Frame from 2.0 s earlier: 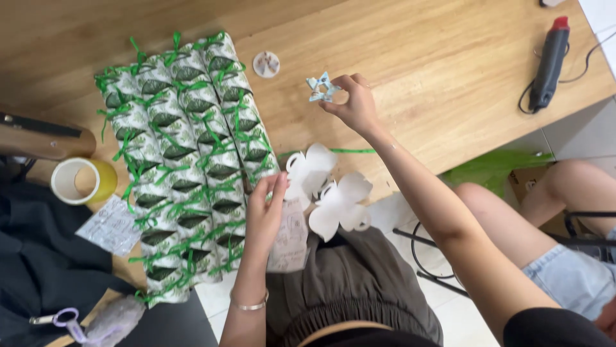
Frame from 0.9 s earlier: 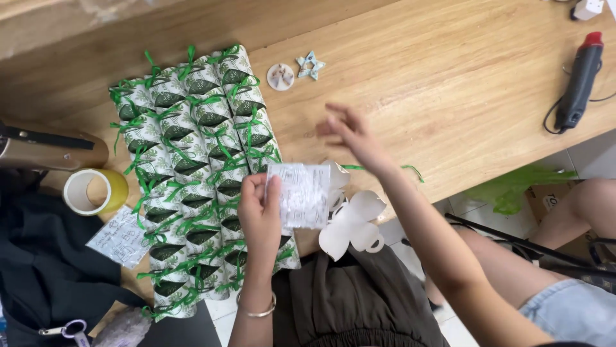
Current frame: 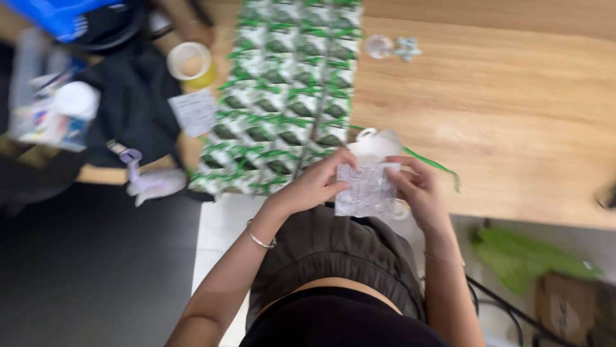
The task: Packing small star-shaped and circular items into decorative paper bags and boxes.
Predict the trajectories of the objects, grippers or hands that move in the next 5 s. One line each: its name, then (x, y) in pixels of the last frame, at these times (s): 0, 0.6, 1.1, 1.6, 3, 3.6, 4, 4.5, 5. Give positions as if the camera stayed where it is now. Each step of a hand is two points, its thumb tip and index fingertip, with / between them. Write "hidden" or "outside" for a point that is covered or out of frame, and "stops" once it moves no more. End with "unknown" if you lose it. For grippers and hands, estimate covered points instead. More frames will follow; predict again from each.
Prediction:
small printed plastic bag: (367, 189) (205, 118) (210, 123) stops
unfolded white petal box: (375, 147) (375, 147) (375, 147) (387, 149) (392, 173) (393, 176) (403, 172) (407, 168) (407, 165)
unfolded white petal box: (397, 208) (397, 208) (397, 208) (395, 190) (392, 178) (393, 180) (402, 175) (406, 171) (406, 167)
left hand: (346, 184)/(351, 169) (199, 128)/(199, 122) (203, 135)/(189, 137) (379, 149)/(380, 143) (376, 158)/(384, 146) (372, 161)/(372, 143) (381, 170)/(373, 159) (378, 161)/(372, 153) (382, 164)/(367, 158)
right hand: (391, 173)/(386, 166) (395, 172)/(390, 165) (426, 172)/(428, 164) (419, 207)/(426, 192) (420, 179)/(424, 179) (425, 197)/(428, 188) (435, 193)/(436, 190) (445, 184)/(443, 185) (447, 184)/(443, 188)

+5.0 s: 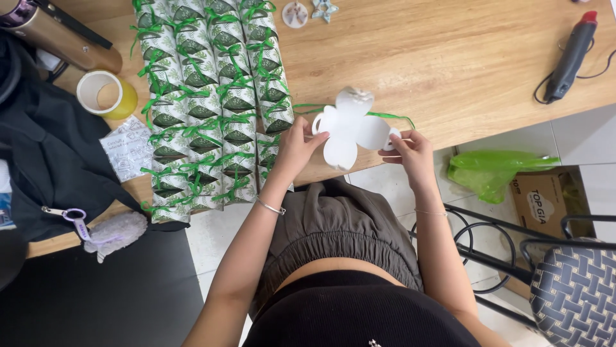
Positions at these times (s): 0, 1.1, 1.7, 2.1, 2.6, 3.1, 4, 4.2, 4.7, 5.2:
unfolded white petal box: (350, 128) (409, 82) stops
unfolded white petal box: (350, 130) (409, 83) stops
green leaf-print petal box: (268, 177) (268, 177) (303, 172) (354, 128) (356, 131) (347, 130) (352, 142) (351, 141) (353, 156) (354, 154)
green ribbon: (273, 178) (273, 178) (305, 164) (362, 125) (363, 124) (351, 129) (354, 122) (355, 123) (352, 128) (350, 128)
left hand: (326, 135)/(310, 133) (264, 175)/(257, 159) (301, 169)/(298, 163) (346, 136)/(350, 117) (362, 151)/(349, 117) (352, 152)/(350, 117) (357, 151)/(353, 131) (357, 155)/(352, 127) (353, 148)/(350, 138) (354, 147)/(347, 132)
right hand: (394, 135)/(392, 139) (429, 112)/(436, 110) (316, 164)/(310, 153) (356, 147)/(355, 145) (379, 128)/(375, 105) (356, 137)/(361, 137) (354, 129)/(360, 127) (356, 130)/(360, 128) (357, 133)/(360, 134) (360, 130)/(362, 129)

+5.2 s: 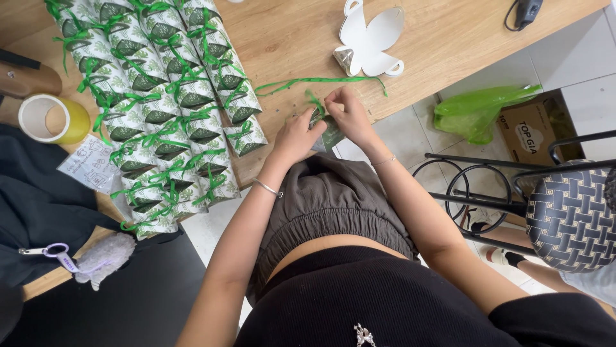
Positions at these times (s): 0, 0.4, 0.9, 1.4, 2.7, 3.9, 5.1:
green leaf-print petal box: (327, 130) (327, 129) (324, 128) (329, 126) (314, 122) (300, 127) (304, 119)
green ribbon: (317, 103) (324, 101) (319, 96) (320, 100) (322, 79) (323, 82) (320, 84)
left hand: (324, 123)/(315, 109) (327, 129)/(318, 111) (330, 126)/(320, 110) (327, 120)/(320, 108) (319, 133)/(304, 98) (278, 86)/(276, 87) (300, 130)/(295, 106)
right hand: (327, 104)/(330, 102) (335, 91)/(337, 96) (326, 107)/(330, 105) (334, 100)/(332, 103) (374, 77)/(372, 80) (364, 87)/(370, 87) (353, 78)/(341, 82)

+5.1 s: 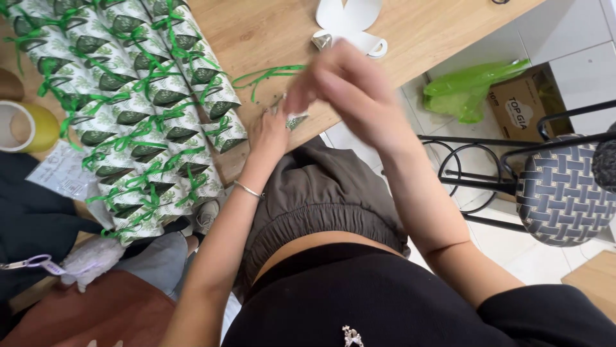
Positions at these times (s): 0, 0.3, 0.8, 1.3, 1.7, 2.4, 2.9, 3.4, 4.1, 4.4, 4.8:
green leaf-print petal box: (292, 116) (290, 115) (294, 120) (289, 119) (291, 119) (292, 122) (296, 132) (297, 115) (310, 144) stops
small printed plastic bag: hidden hidden hidden hidden hidden hidden (297, 123) (298, 116) (301, 104) (289, 92) (323, 115)
white star ornament with shells: hidden hidden hidden hidden hidden hidden hidden (297, 115) (299, 104) (290, 93) (322, 110)
left hand: (287, 129)/(279, 104) (287, 130)/(278, 113) (287, 119)/(287, 120) (286, 113)/(284, 114) (288, 113)/(285, 116) (294, 118)/(280, 107) (270, 126)/(273, 118) (275, 136)/(275, 90) (288, 87)/(281, 84) (271, 71)/(271, 82) (319, 79)/(312, 82)
right hand: (330, 84)/(318, 87) (293, 117)/(294, 108) (291, 115)/(297, 108) (309, 110)/(309, 102) (302, 109)/(304, 106) (310, 105)/(313, 105) (319, 104)/(323, 104) (312, 109)/(320, 108) (320, 91)/(320, 89) (374, 68)/(379, 47) (408, 55)/(402, 35)

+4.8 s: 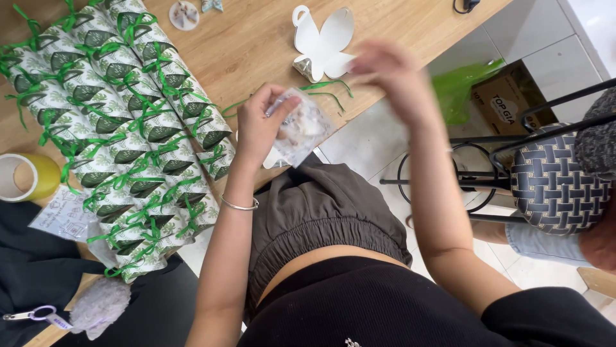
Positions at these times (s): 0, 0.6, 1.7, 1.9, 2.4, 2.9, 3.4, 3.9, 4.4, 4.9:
small printed plastic bag: (299, 126) (285, 116) (277, 114) (279, 114) (237, 127) (261, 166) (263, 161) (263, 160) (280, 164) (277, 162)
white star ornament with shells: (299, 123) (290, 115) (278, 113) (280, 114) (299, 82) (282, 94) (280, 97) (289, 102) (310, 102) (318, 103)
left hand: (293, 95)/(287, 98) (281, 113)/(282, 103) (259, 99)/(264, 100) (264, 100)/(263, 99) (206, 112)/(215, 108) (289, 120)/(255, 76) (284, 120)/(260, 83) (273, 116)/(273, 87) (294, 122)/(297, 107) (301, 130)/(315, 114)
right hand: (371, 64)/(363, 48) (302, 112)/(292, 99) (301, 111)/(288, 102) (298, 112)/(289, 110) (321, 87)/(313, 82) (304, 100)/(296, 77) (308, 92)/(295, 73) (315, 93)/(298, 88) (321, 81)/(301, 77) (323, 78)/(302, 76)

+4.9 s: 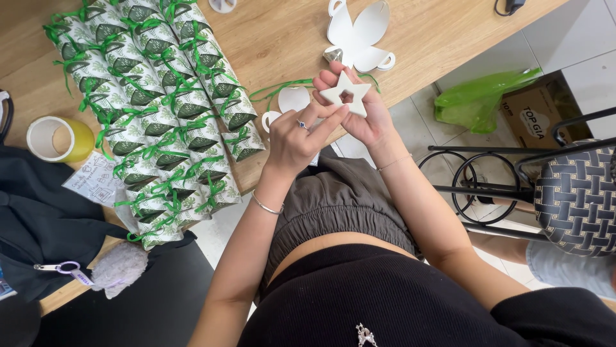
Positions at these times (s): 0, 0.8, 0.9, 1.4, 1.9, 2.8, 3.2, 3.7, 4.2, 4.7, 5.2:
small printed plastic bag: (303, 149) (298, 148) (296, 149) (299, 145) (302, 150) (306, 152) (300, 152) (299, 166) (312, 176) (312, 162) (297, 167)
white star ornament with shells: (346, 94) (313, 81) (315, 83) (308, 89) (310, 100) (315, 77) (312, 71) (322, 69) (322, 70) (296, 75) (296, 84)
left hand: (329, 119)/(346, 105) (289, 92)/(296, 89) (289, 92)/(298, 89) (288, 90)/(288, 97) (315, 103)/(296, 95) (320, 103)/(306, 97) (310, 98)/(302, 90) (321, 108)/(295, 97) (341, 109)/(318, 62) (314, 99)/(284, 62) (281, 89)/(285, 69)
right hand: (355, 69)/(334, 65) (562, 62)/(548, 42) (419, 69)/(407, 37) (317, 107)/(310, 65) (317, 124)/(305, 87) (326, 93)/(325, 50) (338, 81)/(323, 48) (347, 66)/(328, 60) (340, 72)/(317, 59) (330, 78)/(301, 70) (320, 93)/(300, 65)

